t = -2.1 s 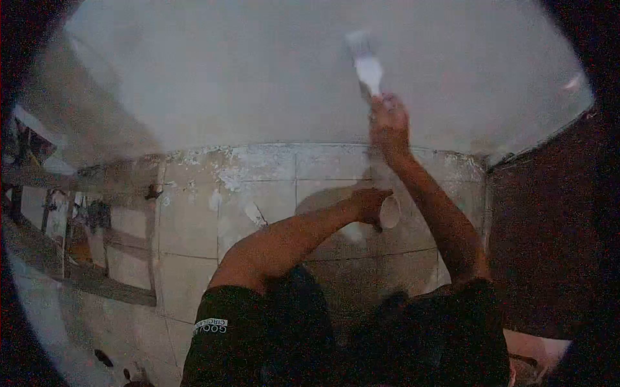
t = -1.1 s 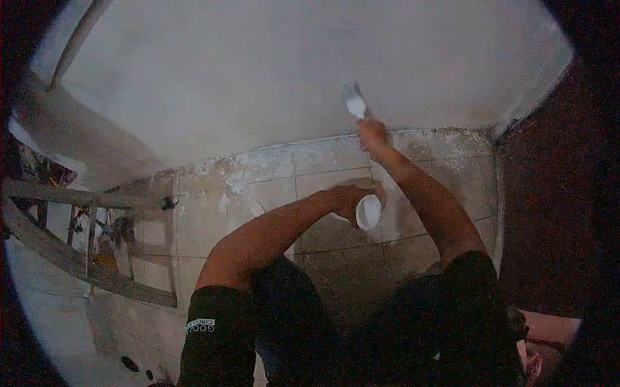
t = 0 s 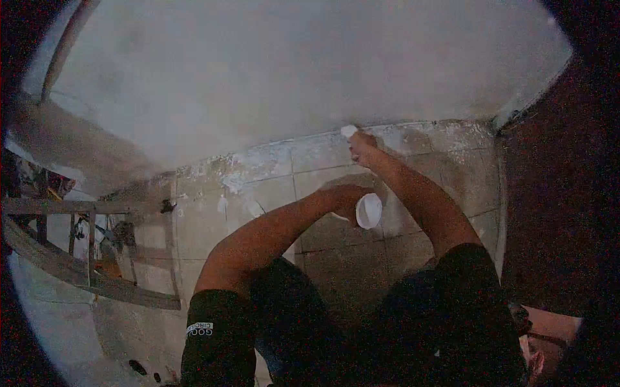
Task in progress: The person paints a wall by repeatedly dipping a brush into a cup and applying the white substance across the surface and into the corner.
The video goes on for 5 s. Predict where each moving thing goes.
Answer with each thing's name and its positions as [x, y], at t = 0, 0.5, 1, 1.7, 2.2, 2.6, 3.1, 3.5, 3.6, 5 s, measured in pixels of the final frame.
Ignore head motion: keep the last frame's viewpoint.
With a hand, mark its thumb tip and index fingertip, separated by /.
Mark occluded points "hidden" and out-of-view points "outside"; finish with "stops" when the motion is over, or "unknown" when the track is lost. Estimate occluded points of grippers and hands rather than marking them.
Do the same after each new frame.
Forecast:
white paintbrush: [349, 132] [366, 27] [370, 126] [395, 36] [374, 122] [403, 45] [371, 112] [392, 76] [398, 64] [431, 42]
right hand: [350, 129]/[350, 136] [377, 45]/[369, 49] [372, 127]/[371, 135] [399, 58]/[392, 57] [376, 123]/[376, 124] [413, 56]/[406, 57] [378, 122]/[377, 127] [398, 85]/[394, 86] [405, 74]/[401, 75] [436, 42]/[430, 45]

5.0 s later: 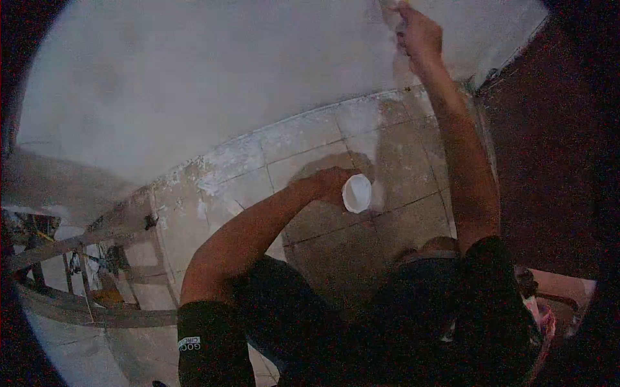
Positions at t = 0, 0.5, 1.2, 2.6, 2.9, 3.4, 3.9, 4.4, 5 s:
white paintbrush: [391, 4] [362, 96] [381, 36] [370, 95] [360, 27] [324, 78] [300, 46] [260, 80] [303, 97]
white plastic paint cup: [356, 193] [353, 194] [355, 193] [353, 192] [354, 191] [352, 194] [351, 194] [347, 186] [280, 147]
left hand: [346, 212]/[361, 176] [342, 211]/[358, 175] [344, 208]/[359, 177] [343, 210]/[359, 176] [343, 211]/[358, 174] [342, 215]/[355, 178] [341, 214]/[357, 179] [335, 213]/[351, 172] [287, 166]/[269, 132]
right hand: [397, 3]/[391, 8] [363, 101]/[364, 103] [385, 48]/[383, 54] [374, 95]/[371, 99] [368, 36]/[364, 41] [328, 88]/[330, 91] [309, 51]/[311, 59] [270, 90]/[274, 94] [330, 103]/[329, 100]

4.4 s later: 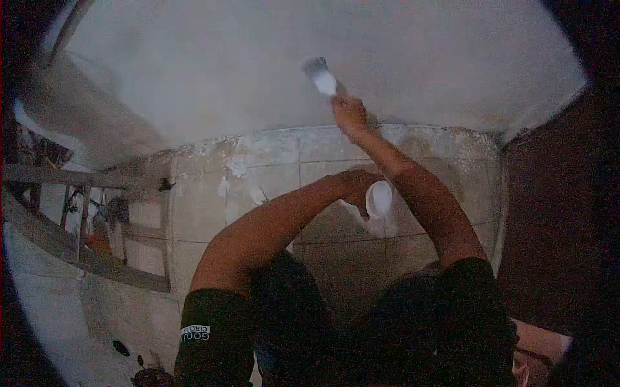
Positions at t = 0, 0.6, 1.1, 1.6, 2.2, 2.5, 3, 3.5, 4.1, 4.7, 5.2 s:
white paintbrush: [325, 82] [367, 108] [352, 142] [351, 143] [352, 137] [360, 138] [371, 136] [369, 130] outside hidden [89, 17]
white plastic paint cup: [378, 199] [324, 148] [343, 139] [345, 141] [336, 136] [336, 136] [334, 136] [325, 130] [333, 157] [340, 167] [275, 166]
left hand: [362, 221]/[384, 188] [327, 167]/[318, 132] [354, 154]/[346, 121] [359, 157]/[353, 124] [346, 150]/[332, 120] [341, 148]/[331, 121] [339, 148]/[329, 122] [334, 146]/[316, 117] [347, 185]/[332, 132] [347, 186]/[337, 138] [287, 189]/[272, 147]
right hand: [333, 94]/[333, 98] [390, 120]/[387, 118] [364, 150]/[369, 142] [358, 158]/[361, 147] [370, 145]/[377, 143] [385, 140]/[382, 136] [396, 137]/[398, 140] [396, 131]/[395, 135] outside unknown

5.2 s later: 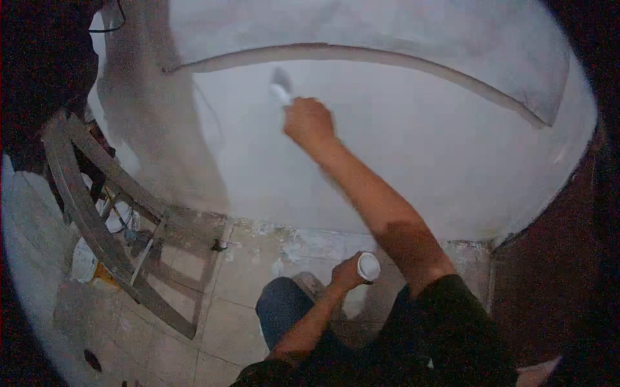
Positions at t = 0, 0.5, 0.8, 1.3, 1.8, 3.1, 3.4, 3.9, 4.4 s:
white paintbrush: [281, 93] [410, 103] [463, 129] [256, 114] [434, 143] [437, 179] [374, 185] [332, 194] [431, 217]
white plastic paint cup: [367, 266] [368, 263] [371, 265] [372, 265] [372, 265] [378, 269] [378, 274] [378, 283] [385, 275]
left hand: [374, 280]/[365, 254] [373, 278]/[364, 250] [372, 279]/[367, 249] [378, 282]/[370, 254] [374, 278]/[367, 250] [379, 283]/[373, 256] [380, 280]/[374, 258] [379, 285]/[376, 268] [385, 288]/[382, 260]
right hand: [289, 110]/[297, 111] [423, 119]/[433, 115] [463, 143]/[470, 144] [267, 128]/[271, 126] [441, 158]/[449, 157] [441, 192]/[447, 192] [374, 201]/[376, 199] [339, 209]/[342, 204] [426, 224]/[429, 223]

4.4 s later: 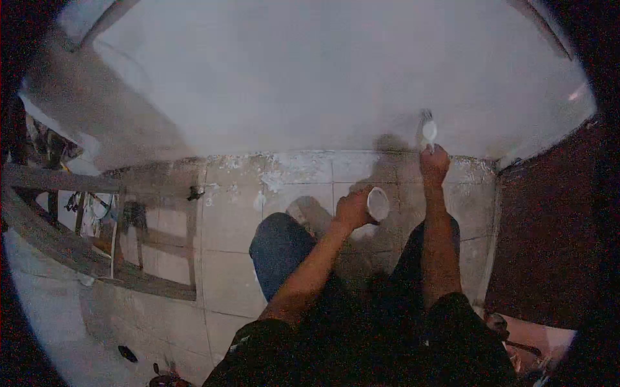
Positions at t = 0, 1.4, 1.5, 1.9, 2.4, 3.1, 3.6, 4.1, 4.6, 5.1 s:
white paintbrush: [429, 132] [374, 163] [370, 169] [365, 170] [364, 171] [358, 169] [362, 167] [373, 152] [290, 122] [399, 135]
white plastic paint cup: [377, 204] [331, 172] [331, 172] [350, 170] [358, 171] [346, 166] [335, 166] [326, 169] [346, 192] [345, 189]
left hand: [378, 221]/[371, 185] [337, 185]/[322, 158] [338, 184]/[323, 157] [355, 180]/[351, 152] [365, 178]/[361, 155] [356, 178]/[347, 152] [340, 175]/[328, 151] [330, 183]/[314, 155] [348, 207]/[341, 175] [345, 202]/[340, 169]
right hand: [423, 140]/[427, 139] [393, 169]/[395, 174] [390, 172]/[392, 177] [377, 181]/[381, 181] [369, 180]/[370, 175] [377, 171]/[375, 171] [385, 167]/[385, 165] [403, 156]/[399, 158] [307, 138]/[305, 127] [398, 151]/[400, 147]

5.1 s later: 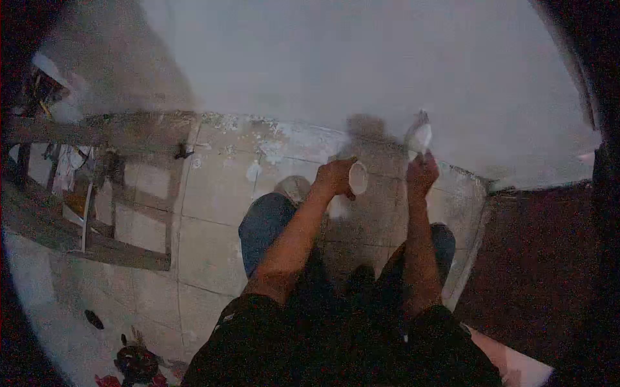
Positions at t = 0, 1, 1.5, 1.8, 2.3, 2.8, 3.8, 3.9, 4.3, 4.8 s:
white paintbrush: [421, 136] [433, 149] [287, 103] [376, 119] [348, 120] [363, 116] [425, 132] [425, 133] [419, 133] [424, 134]
white plastic paint cup: [356, 178] [359, 187] [366, 190] [360, 198] [364, 201] [367, 205] hidden hidden hidden hidden
left hand: [353, 192]/[355, 156] [352, 207]/[358, 168] [357, 199]/[359, 174] [353, 216]/[360, 174] [355, 226]/[359, 197] [358, 219]/[369, 184] unknown
right hand: [417, 152]/[418, 148] [424, 157]/[427, 153] [301, 120]/[300, 111] [383, 141]/[388, 132] [348, 139]/[352, 129] [376, 138]/[375, 125] [426, 146]/[427, 145] [428, 146]/[429, 146] [421, 148]/[423, 148] [425, 147]/[429, 143]

